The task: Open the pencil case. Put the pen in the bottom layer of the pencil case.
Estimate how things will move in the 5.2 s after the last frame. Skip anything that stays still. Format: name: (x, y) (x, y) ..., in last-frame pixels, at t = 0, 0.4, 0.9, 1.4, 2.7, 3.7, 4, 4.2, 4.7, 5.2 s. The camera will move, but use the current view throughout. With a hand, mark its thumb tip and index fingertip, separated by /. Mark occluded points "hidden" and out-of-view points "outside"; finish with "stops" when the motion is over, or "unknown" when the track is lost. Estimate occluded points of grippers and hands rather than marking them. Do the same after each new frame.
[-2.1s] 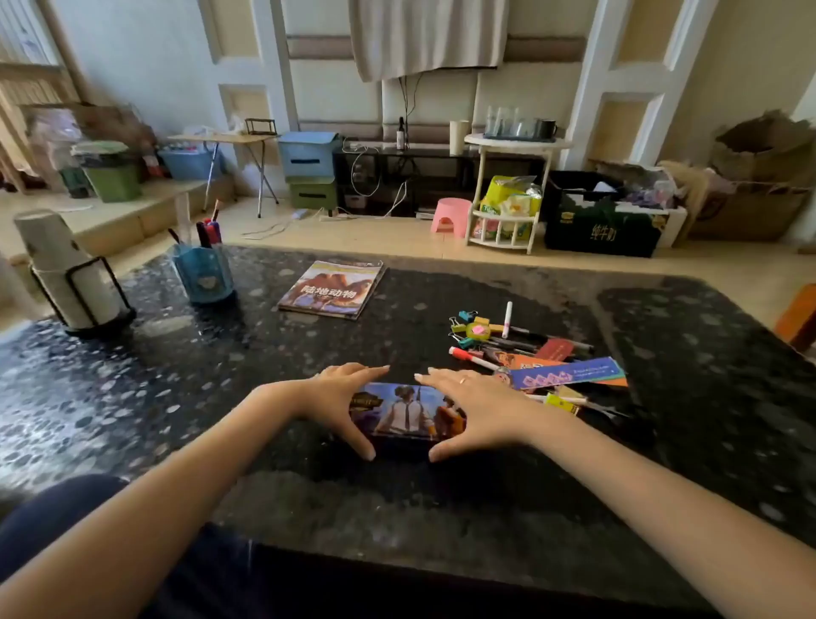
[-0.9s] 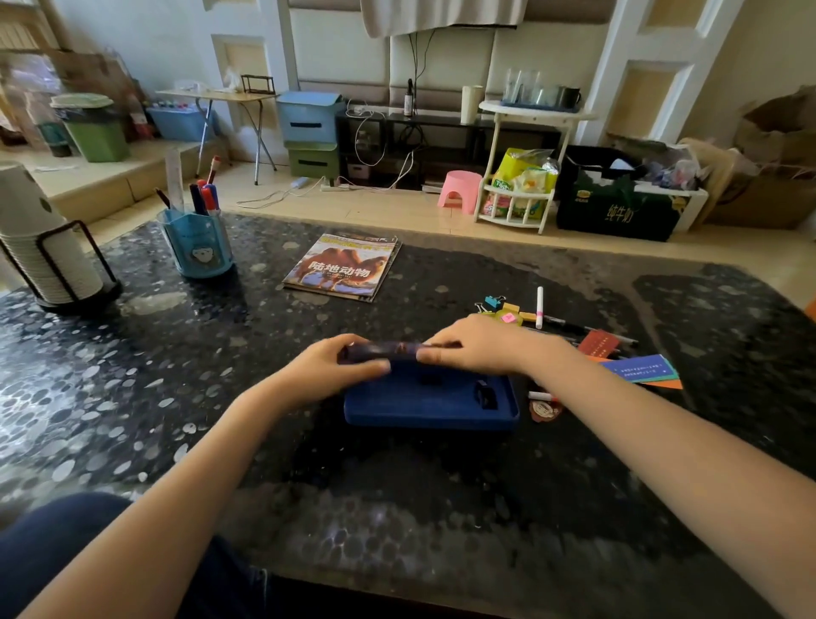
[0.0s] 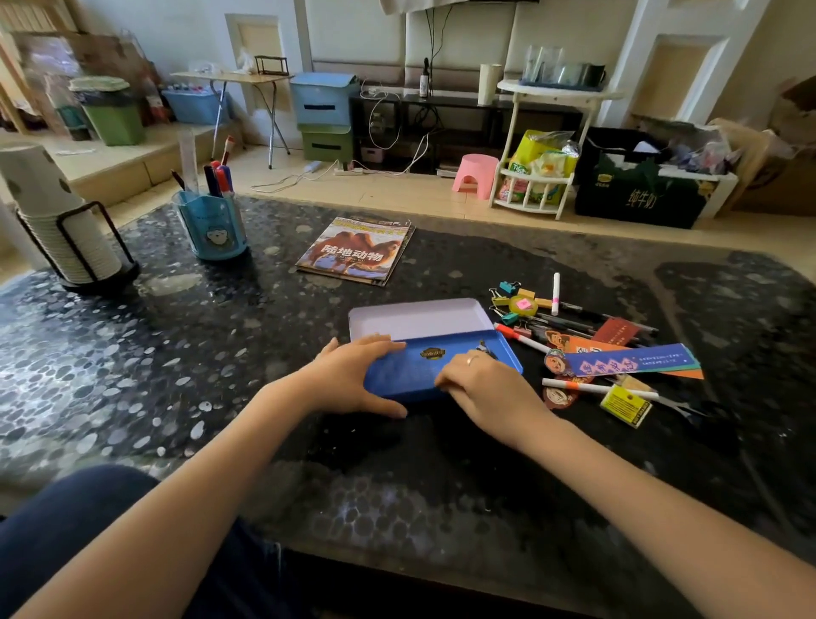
blue inner tray: (436, 364) (428, 350) (442, 386) (477, 413) (489, 398) stops
black gel pen: hidden hidden hidden hidden hidden (448, 376) (450, 371) (463, 371) (468, 369) (449, 371)
left hand: (404, 406)/(401, 335) (395, 388)/(373, 305) (378, 370)/(368, 315) (391, 346)/(387, 324) (417, 361)/(417, 366) (410, 374)/(415, 369) (411, 368)/(415, 370) (414, 365)/(415, 367) (417, 361)/(419, 365) (419, 369)/(423, 367)
right hand: (444, 382)/(435, 380) (428, 364)/(427, 359) (441, 414)/(449, 417) (470, 434)/(463, 437) (557, 313)/(555, 310) (451, 374)/(453, 375) (460, 360)/(461, 362) (524, 315)/(516, 317) (554, 328)/(552, 321) (458, 391)/(454, 384)

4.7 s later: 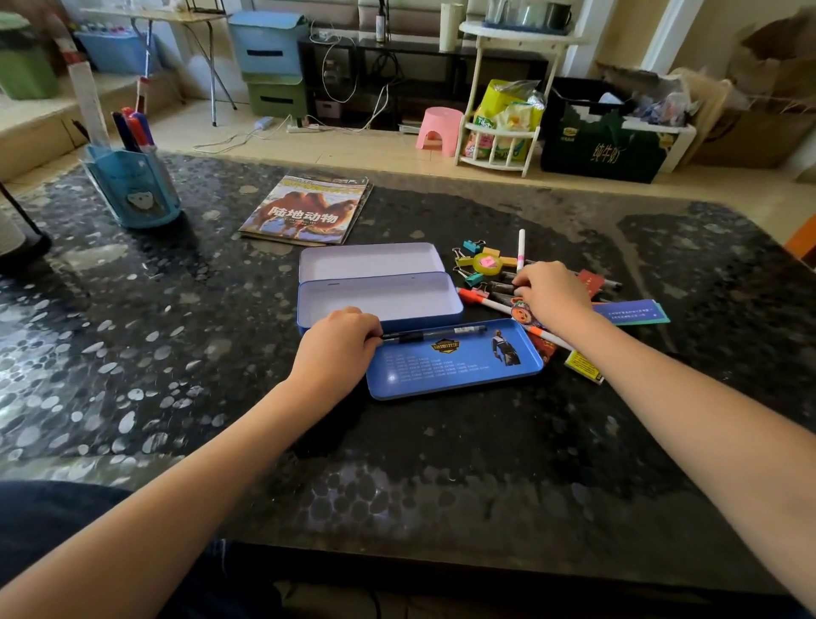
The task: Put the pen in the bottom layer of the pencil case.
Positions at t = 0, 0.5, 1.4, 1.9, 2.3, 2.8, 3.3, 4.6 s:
black gel pen: (431, 333) (411, 337) (405, 337) (429, 336) stops
black gel pen: hidden hidden (541, 282) (535, 282) (532, 281) (458, 308) (439, 353) (431, 359)
black gel pen: (572, 276) (572, 276) (572, 276) (572, 276) (572, 276) (572, 276) (572, 276) (551, 274)
left hand: (376, 328)/(379, 332) (379, 337)/(383, 334) (392, 346)/(390, 336) (385, 328)/(386, 328) (376, 327)/(384, 329) (420, 333)/(424, 315) (398, 373)/(404, 357) (374, 348)/(378, 349)
right hand: (521, 285)/(518, 279) (421, 357)/(416, 350) (404, 344)/(408, 335) (529, 262)/(524, 261) (527, 277)/(530, 271) (466, 293)/(493, 272) (461, 345)/(462, 338) (533, 269)/(531, 264)

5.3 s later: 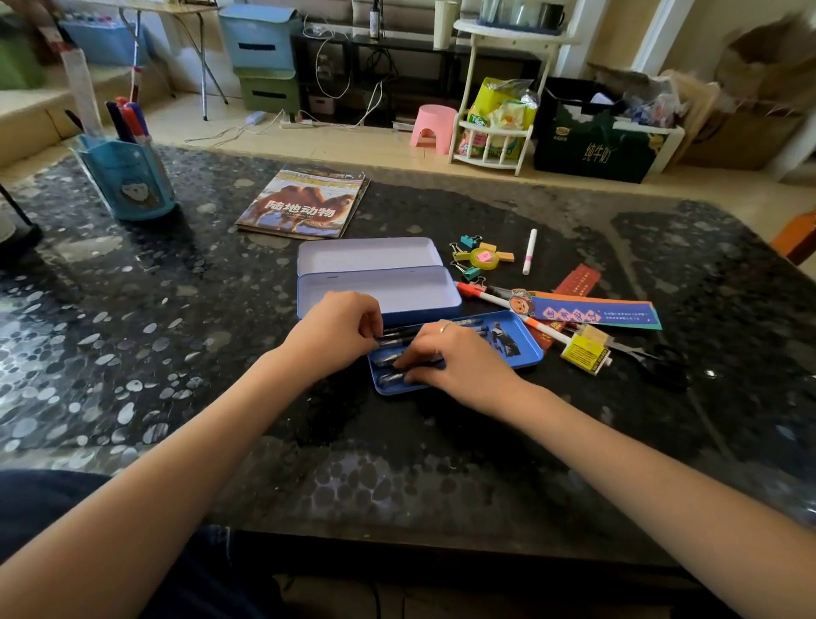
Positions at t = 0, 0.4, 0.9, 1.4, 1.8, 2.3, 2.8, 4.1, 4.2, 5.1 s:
black gel pen: (414, 373) (434, 360) stops
black gel pen: hidden hidden (509, 293) (450, 275) (438, 299) (443, 374) (442, 365) (437, 377) stops
black gel pen: hidden hidden hidden hidden hidden hidden (525, 301) (457, 331) (450, 358) (435, 369)
left hand: (372, 341)/(378, 337) (371, 343)/(378, 338) (372, 343)/(380, 339) (410, 316)/(403, 278) (405, 330)/(407, 311) (421, 390)/(408, 377) (421, 366)/(407, 363) (415, 352)/(414, 345) (412, 376)/(407, 371) (388, 347)/(376, 347)
right hand: (403, 375)/(395, 363) (469, 284)/(469, 278) (507, 289)/(506, 288) (455, 258)/(448, 227) (461, 285)/(467, 273) (460, 363)/(454, 362) (519, 290)/(511, 280) (488, 325)/(491, 316) (483, 352)/(488, 347) (546, 280)/(540, 273)

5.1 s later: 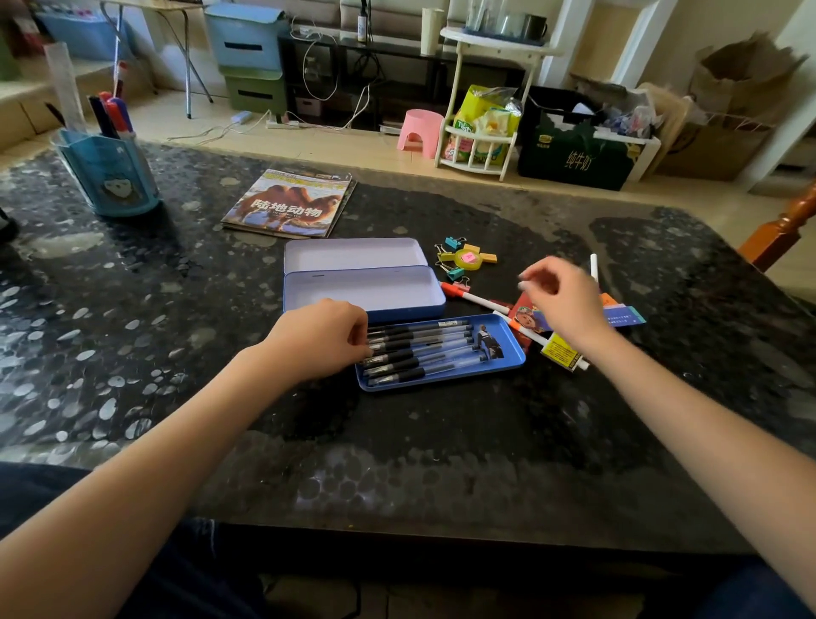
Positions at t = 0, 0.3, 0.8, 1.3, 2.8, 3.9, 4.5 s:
black gel pen: hidden hidden (598, 260) (539, 261) (413, 344) (406, 355) (406, 355)
red bookmarks: (525, 310) (525, 310) (527, 275) (508, 270) (487, 282) stops
left hand: (373, 343)/(362, 343) (371, 334)/(358, 335) (371, 331)/(360, 332) (370, 326)/(363, 327) (360, 331)/(366, 325) (353, 332)/(364, 325) (339, 311)/(351, 303)
right hand: (526, 279)/(521, 273) (569, 296)/(565, 293) (564, 254)/(559, 237) (554, 282)/(549, 238) (445, 351)/(420, 327) (441, 339)/(453, 308) (544, 336)/(528, 311)

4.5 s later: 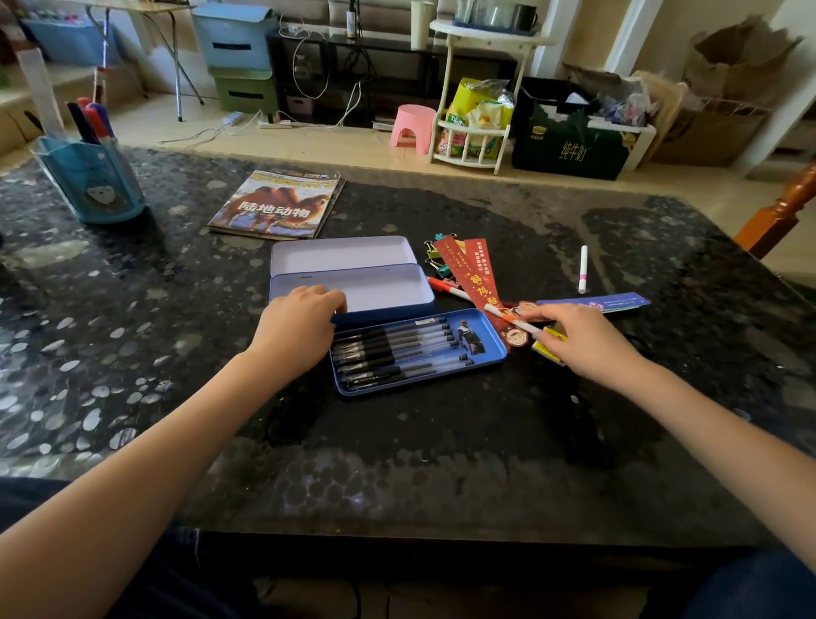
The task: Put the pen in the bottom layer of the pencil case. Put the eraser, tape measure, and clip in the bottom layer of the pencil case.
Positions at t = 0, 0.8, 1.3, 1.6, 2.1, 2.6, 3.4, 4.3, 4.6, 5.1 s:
orange eraser: (479, 252) (479, 252) (479, 252) (479, 252) (479, 252) (479, 252) (488, 248) (487, 320) stops
orange eraser: (463, 244) (463, 244) (463, 244) (463, 244) (463, 244) (463, 244) (463, 244) (463, 244) (472, 247) (490, 253)
red bookmarks: (476, 277) (476, 277) (476, 277) (476, 277) (476, 277) (552, 280) (571, 280) stops
left hand: (327, 313)/(339, 304) (335, 319)/(334, 321) (372, 316)/(375, 303) (416, 332)/(406, 308) (414, 330)/(409, 311) (413, 329)/(410, 314) (396, 322)/(396, 316) (432, 342)/(416, 306) (431, 394)/(438, 303) (431, 381)/(434, 298)
right hand: (536, 331)/(519, 306) (537, 329)/(527, 320) (579, 323)/(568, 320) (564, 340)/(549, 313) (520, 298)/(516, 269) (550, 274)/(553, 271) (485, 253)/(479, 242) (493, 271)/(481, 263) (492, 254)/(450, 232) (488, 258)/(486, 245)

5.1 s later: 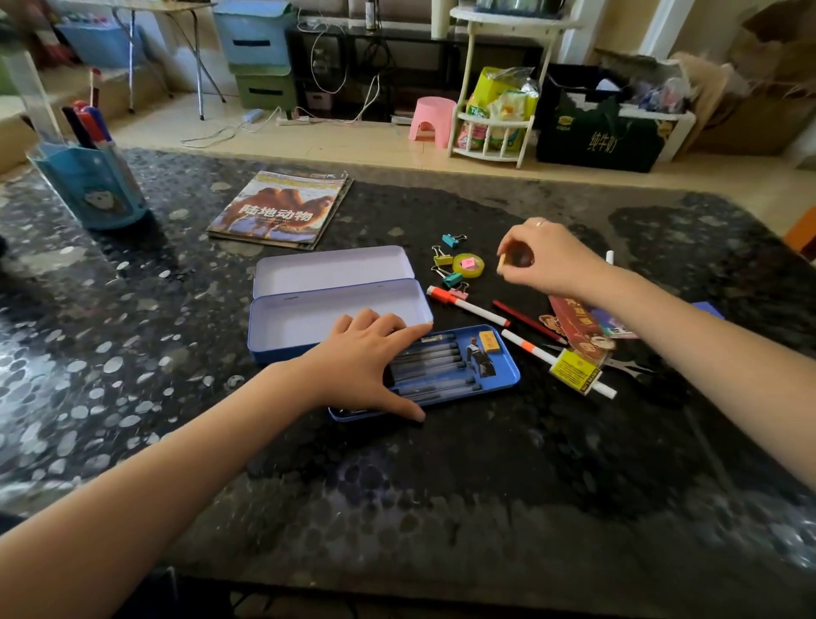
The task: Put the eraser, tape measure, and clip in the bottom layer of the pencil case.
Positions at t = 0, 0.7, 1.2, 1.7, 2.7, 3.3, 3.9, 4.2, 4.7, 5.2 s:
orange eraser: (501, 263) (504, 324) (506, 373) stops
small pink eraser: (468, 263) (468, 263) (468, 263) (470, 261) (495, 354) (492, 380) stops
yellow tape roll: (468, 267) (468, 267) (468, 267) (468, 267) (468, 267) (468, 267) (468, 267) (468, 267) (470, 264) (476, 348)
left hand: (429, 410)/(436, 315) (432, 411)/(438, 315) (435, 412)/(439, 315) (431, 412)/(437, 315) (432, 413)/(437, 316) (433, 414)/(438, 316) (433, 413)/(438, 315) (433, 416)/(437, 315) (430, 413)/(438, 317) (446, 393)/(446, 314)
right hand: (499, 269)/(497, 254) (487, 371)/(478, 338) (502, 270)/(483, 256) (466, 260)/(470, 252) (488, 352)/(489, 347) (479, 367)/(476, 368) (492, 375)/(490, 365) (508, 297)/(489, 284) (480, 267)/(476, 258) (485, 356)/(479, 352)

